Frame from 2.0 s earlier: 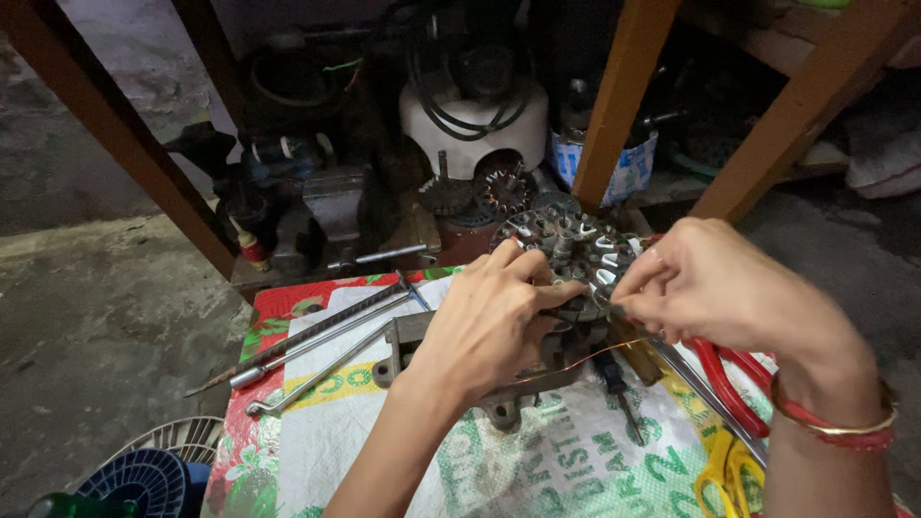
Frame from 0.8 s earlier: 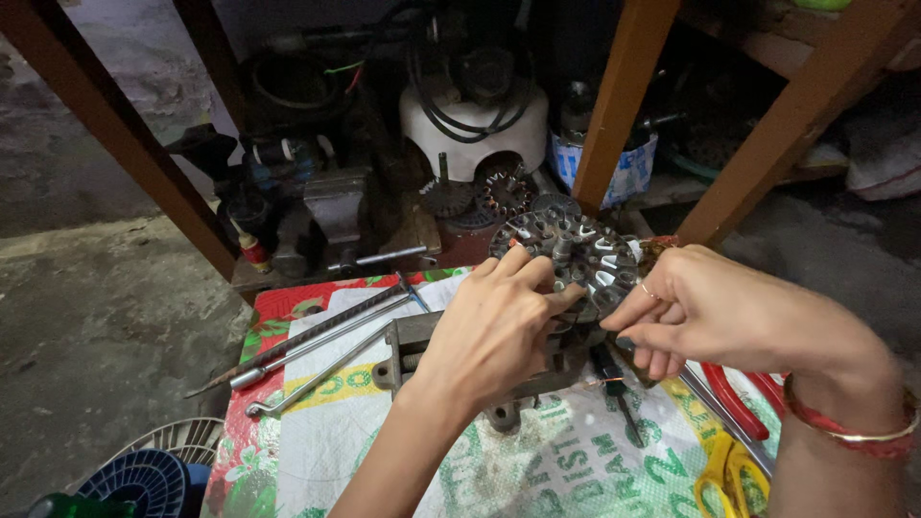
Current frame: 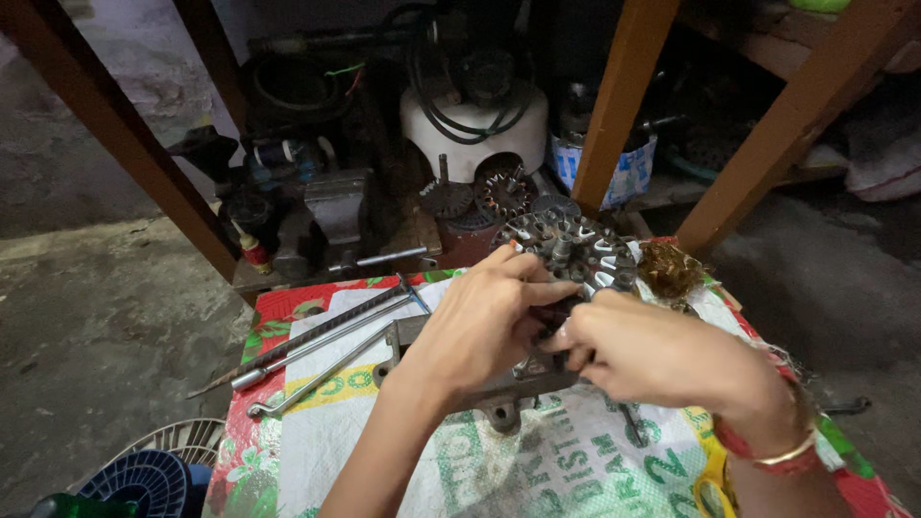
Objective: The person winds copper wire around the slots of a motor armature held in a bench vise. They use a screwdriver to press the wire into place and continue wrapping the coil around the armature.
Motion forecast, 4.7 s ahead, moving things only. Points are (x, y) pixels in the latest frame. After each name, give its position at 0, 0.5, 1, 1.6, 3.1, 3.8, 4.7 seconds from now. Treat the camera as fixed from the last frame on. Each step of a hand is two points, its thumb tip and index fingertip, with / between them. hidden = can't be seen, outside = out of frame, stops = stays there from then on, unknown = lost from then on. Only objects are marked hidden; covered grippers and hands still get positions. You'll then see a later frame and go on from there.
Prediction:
thin copper wire: (572, 358) (554, 354) (562, 329) (592, 291) (625, 293) (604, 323) (579, 330)
left hand: (523, 333)/(572, 284) (539, 340)/(547, 308) (546, 329)/(563, 291) (549, 338)/(573, 273) (547, 331)/(575, 287) stops
right hand: (596, 368)/(580, 367) (585, 342)/(560, 339) (581, 291)/(578, 291) (598, 251)/(596, 244) (623, 314)/(623, 294) (619, 339)/(607, 326) (591, 346)/(581, 331)

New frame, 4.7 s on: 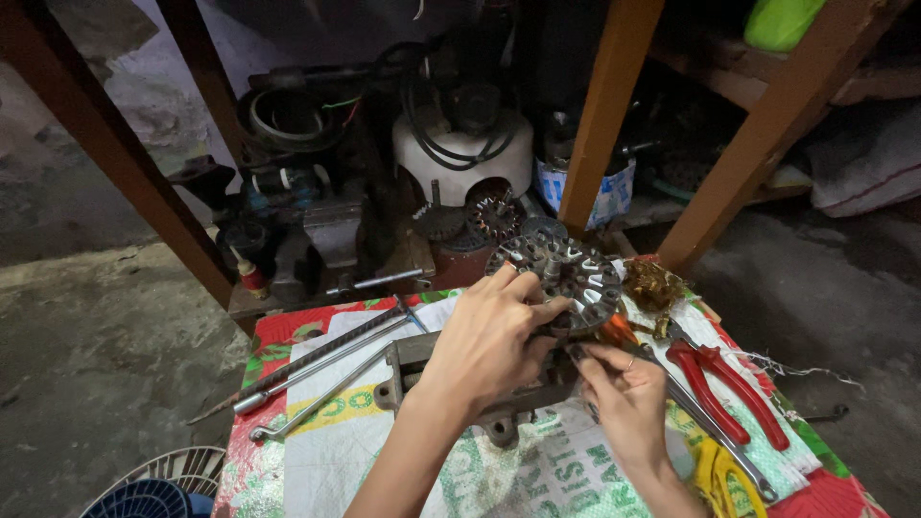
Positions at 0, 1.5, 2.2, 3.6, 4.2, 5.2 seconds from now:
thin copper wire: (570, 347) (552, 336) (556, 323) (580, 331) (587, 339) hidden
right hand: (582, 362)/(573, 347) (559, 345)/(557, 338) (569, 334)/(561, 310) (599, 306)/(600, 293) (600, 351)/(613, 365) (549, 403)/(546, 429)

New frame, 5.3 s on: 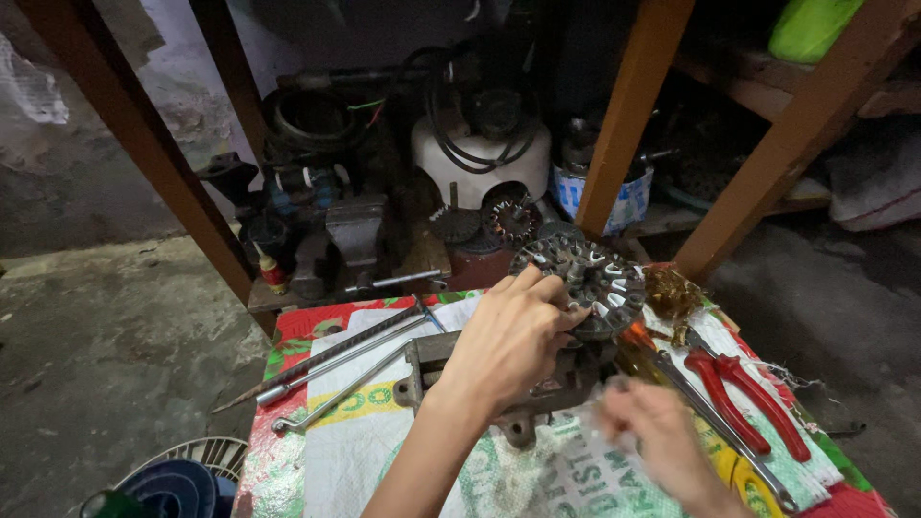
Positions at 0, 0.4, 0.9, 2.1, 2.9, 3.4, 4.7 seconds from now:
thin copper wire: hidden hidden hidden (566, 348) (575, 339) (591, 299) (607, 341)
left hand: (562, 335)/(587, 315) (559, 337)/(587, 313) (558, 336)/(586, 315) (549, 345)/(579, 304) (560, 344)/(582, 304) (567, 341)/(581, 286) (569, 347)/(594, 303)
right hand: (615, 393)/(610, 424) (782, 350)/(767, 375) (669, 363)/(676, 296) (579, 373)/(576, 346) (613, 356)/(582, 347) (608, 304)/(606, 289) (620, 365)/(617, 346)

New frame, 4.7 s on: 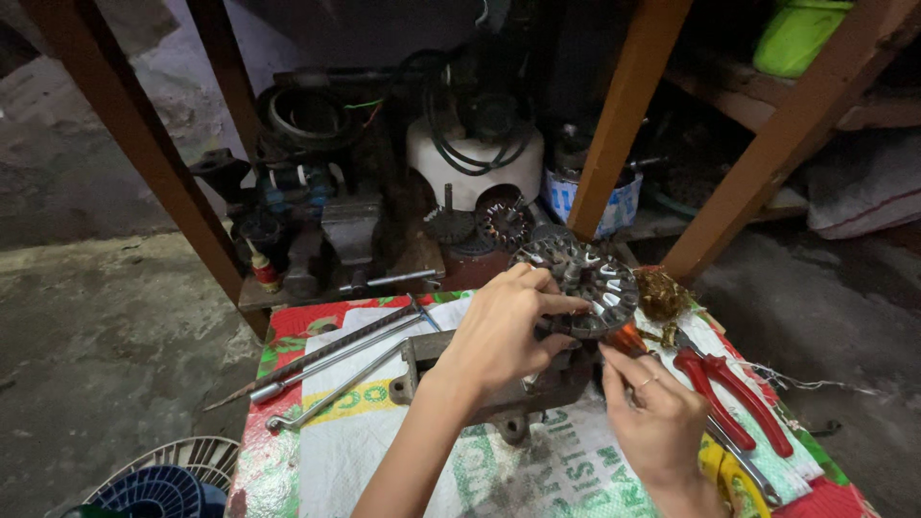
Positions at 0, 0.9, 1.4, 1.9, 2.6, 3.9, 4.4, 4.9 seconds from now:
thin copper wire: (597, 342) (558, 350) (572, 327) (588, 296) (628, 311) (567, 345) (573, 336) (567, 324)
right hand: (609, 366)/(607, 347) (580, 365)/(569, 347) (592, 337)/(586, 317) (596, 300)/(603, 288) (642, 328)/(642, 309) (583, 369)/(577, 346) (587, 347)/(584, 328) (580, 335)/(578, 320)

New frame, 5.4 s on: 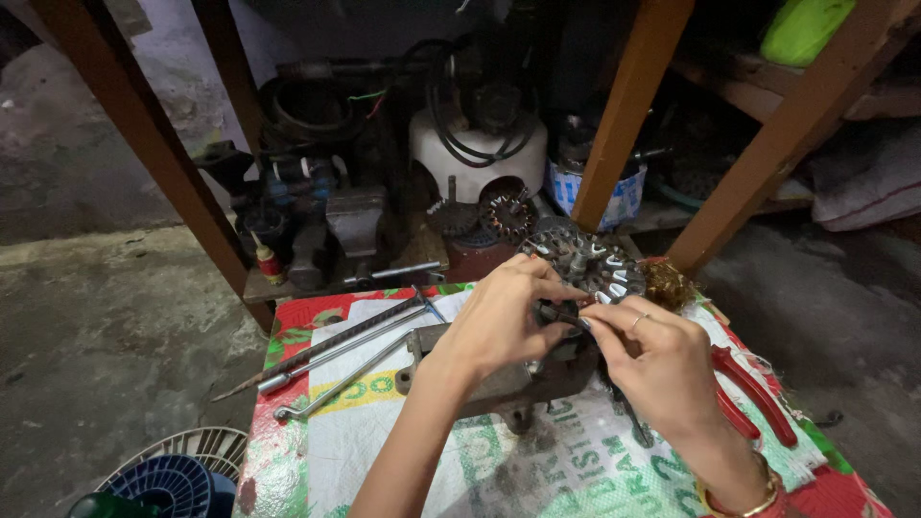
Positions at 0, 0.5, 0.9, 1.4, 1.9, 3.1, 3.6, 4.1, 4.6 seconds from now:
black-handled screwdriver: (625, 406) (625, 406) (625, 406) (625, 406) (625, 406) (625, 406) (625, 406) (624, 386) (639, 283)
thin copper wire: (578, 312) (581, 309) (588, 291) (637, 298) (628, 323) (578, 335) hidden hidden hidden
left hand: (559, 337)/(582, 294) (562, 337)/(579, 294) (560, 336)/(575, 285) (568, 346)/(588, 295) (582, 333)/(591, 296) (569, 334)/(588, 293) (568, 331)/(585, 290) (568, 331)/(582, 278) (565, 332)/(550, 210)
right hand: (590, 323)/(587, 309) (592, 320)/(591, 306) (601, 293)/(598, 281) (652, 303)/(651, 288) (647, 340)/(643, 321) (591, 361)/(583, 343) (615, 369)/(602, 350) (624, 392)/(639, 382) (675, 307)/(668, 276)

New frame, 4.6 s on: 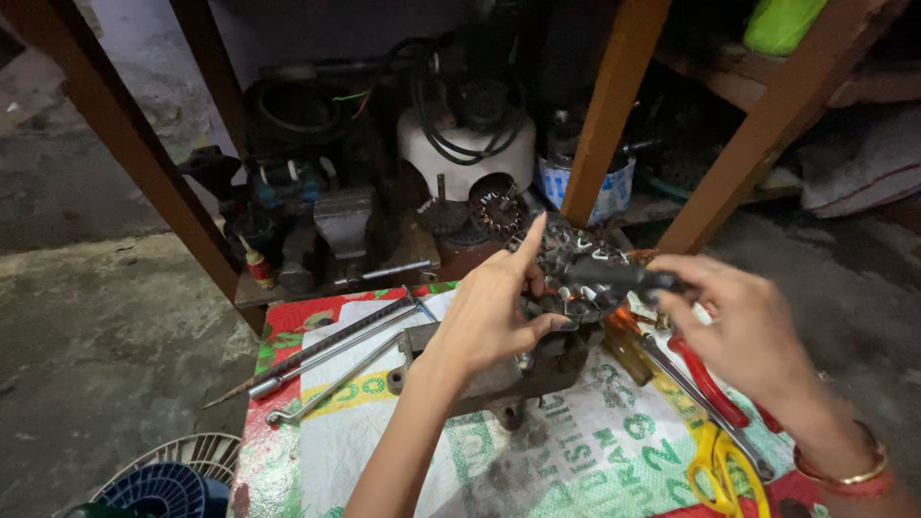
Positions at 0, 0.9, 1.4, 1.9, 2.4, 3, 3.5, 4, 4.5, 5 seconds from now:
black-handled screwdriver: (622, 276) (618, 299) (621, 291) (661, 259) stops
left hand: (557, 326)/(538, 206) (561, 328)/(543, 209) (565, 327)/(547, 207) (562, 327)/(548, 207) (566, 327)/(571, 249) (568, 327)/(576, 287) stops
right hand: (665, 298)/(657, 268) (655, 310)/(648, 279) (664, 311)/(658, 282) (628, 263)/(614, 264) (619, 266)/(610, 265) (624, 271)/(616, 271) (615, 274)/(611, 271) stops

